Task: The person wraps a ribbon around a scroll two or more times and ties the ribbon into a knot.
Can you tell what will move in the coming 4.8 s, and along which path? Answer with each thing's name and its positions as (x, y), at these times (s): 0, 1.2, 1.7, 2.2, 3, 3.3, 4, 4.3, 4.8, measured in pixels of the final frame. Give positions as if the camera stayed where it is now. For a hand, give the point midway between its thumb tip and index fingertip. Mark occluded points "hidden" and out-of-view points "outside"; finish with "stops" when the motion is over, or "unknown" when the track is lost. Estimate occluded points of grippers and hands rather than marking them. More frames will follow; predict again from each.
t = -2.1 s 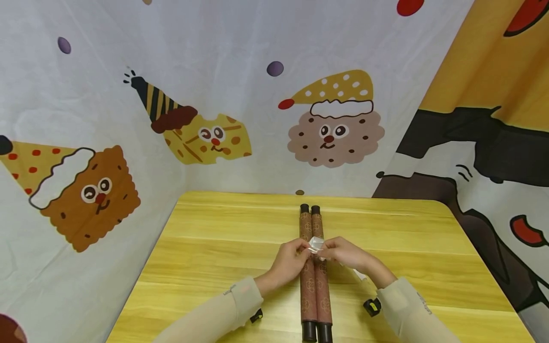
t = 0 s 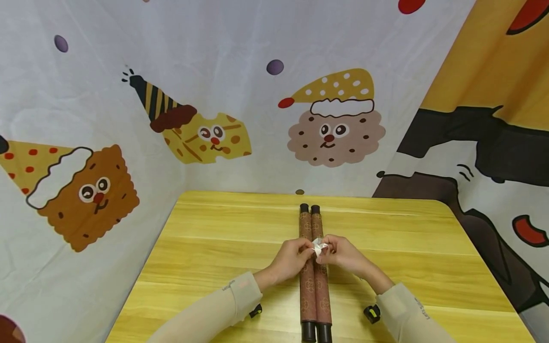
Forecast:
white satin ribbon: (318, 247) (318, 246) (317, 246) (314, 248) stops
left hand: (316, 253) (310, 253) (305, 252) (294, 255) (273, 254) (264, 251) (250, 248) (249, 247) (242, 249)
right hand: (320, 257) (328, 251) (332, 251) (339, 253) (357, 253) (368, 254) (393, 252) (404, 251) (408, 255)

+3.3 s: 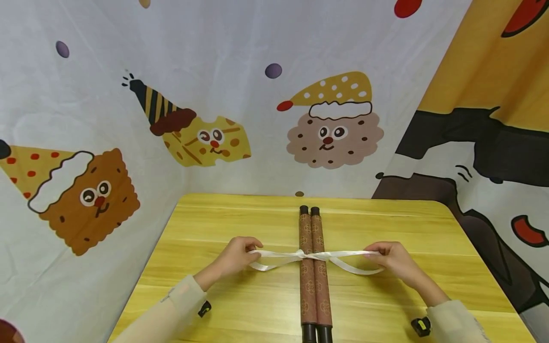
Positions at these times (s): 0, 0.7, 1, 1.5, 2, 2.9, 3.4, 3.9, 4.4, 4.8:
left hand: (263, 253) (250, 250) (249, 248) (242, 251) (241, 252) (240, 251) (286, 255) (297, 262) (291, 267) (289, 265)
right hand: (367, 255) (392, 253) (403, 252) (408, 256) (408, 256) (412, 254) (385, 253) (361, 253) (361, 259) (362, 259)

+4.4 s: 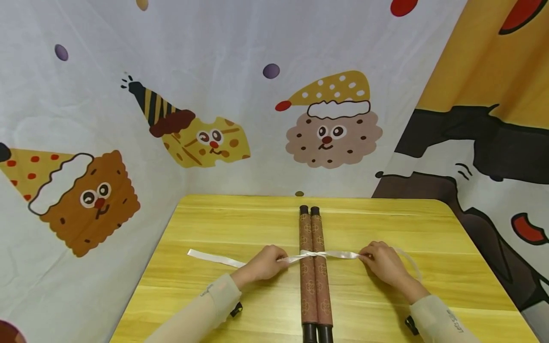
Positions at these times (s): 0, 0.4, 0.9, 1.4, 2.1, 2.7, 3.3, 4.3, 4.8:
left hand: (290, 266) (289, 265) (294, 252) (299, 240) (303, 237) (304, 238) (305, 241) (306, 242) (308, 245)
right hand: (361, 258) (362, 258) (362, 259) (362, 259) (363, 259) (373, 257) (379, 255) (346, 224) (333, 216)

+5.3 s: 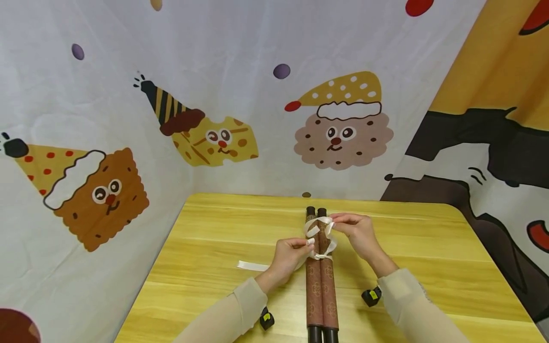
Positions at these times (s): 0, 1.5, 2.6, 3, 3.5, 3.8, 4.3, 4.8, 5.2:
left hand: (315, 247) (321, 244) (294, 241) (299, 249) (297, 249) (295, 243) (294, 245) (303, 254) (317, 265)
right hand: (334, 224) (322, 237) stops

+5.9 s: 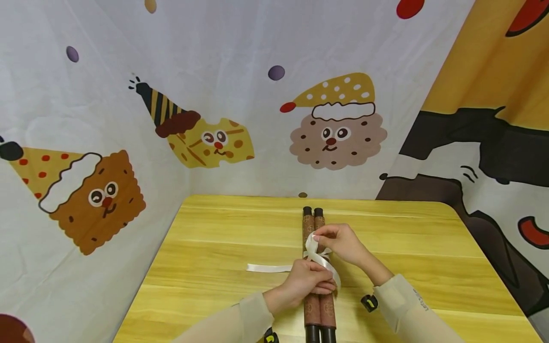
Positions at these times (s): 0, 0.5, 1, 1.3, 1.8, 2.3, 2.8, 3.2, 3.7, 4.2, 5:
left hand: (335, 276) (324, 272) (315, 242) (319, 246) (319, 247) (317, 246) (315, 246) (314, 245) stops
right hand: (315, 238) (316, 238) (316, 239) (316, 240) (318, 242) (322, 266) (326, 271) (341, 273) (361, 274) (377, 275) (395, 276)

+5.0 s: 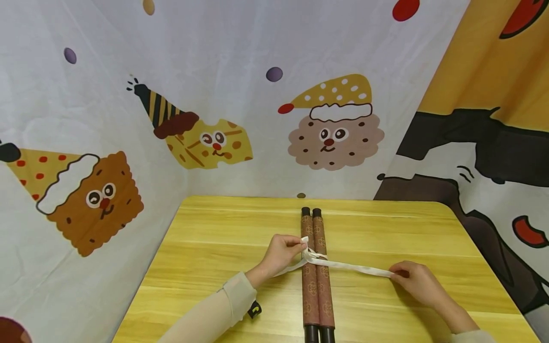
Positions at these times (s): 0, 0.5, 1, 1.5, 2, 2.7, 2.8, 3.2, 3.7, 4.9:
left hand: (308, 246) (308, 247) (308, 248) (308, 248) (308, 248) (310, 251) (310, 251) (309, 253) (308, 255) (308, 268)
right hand: (393, 275) (396, 274) (396, 275) (392, 274) (364, 266) (320, 264) (320, 264) (323, 263) (329, 262) (324, 247)

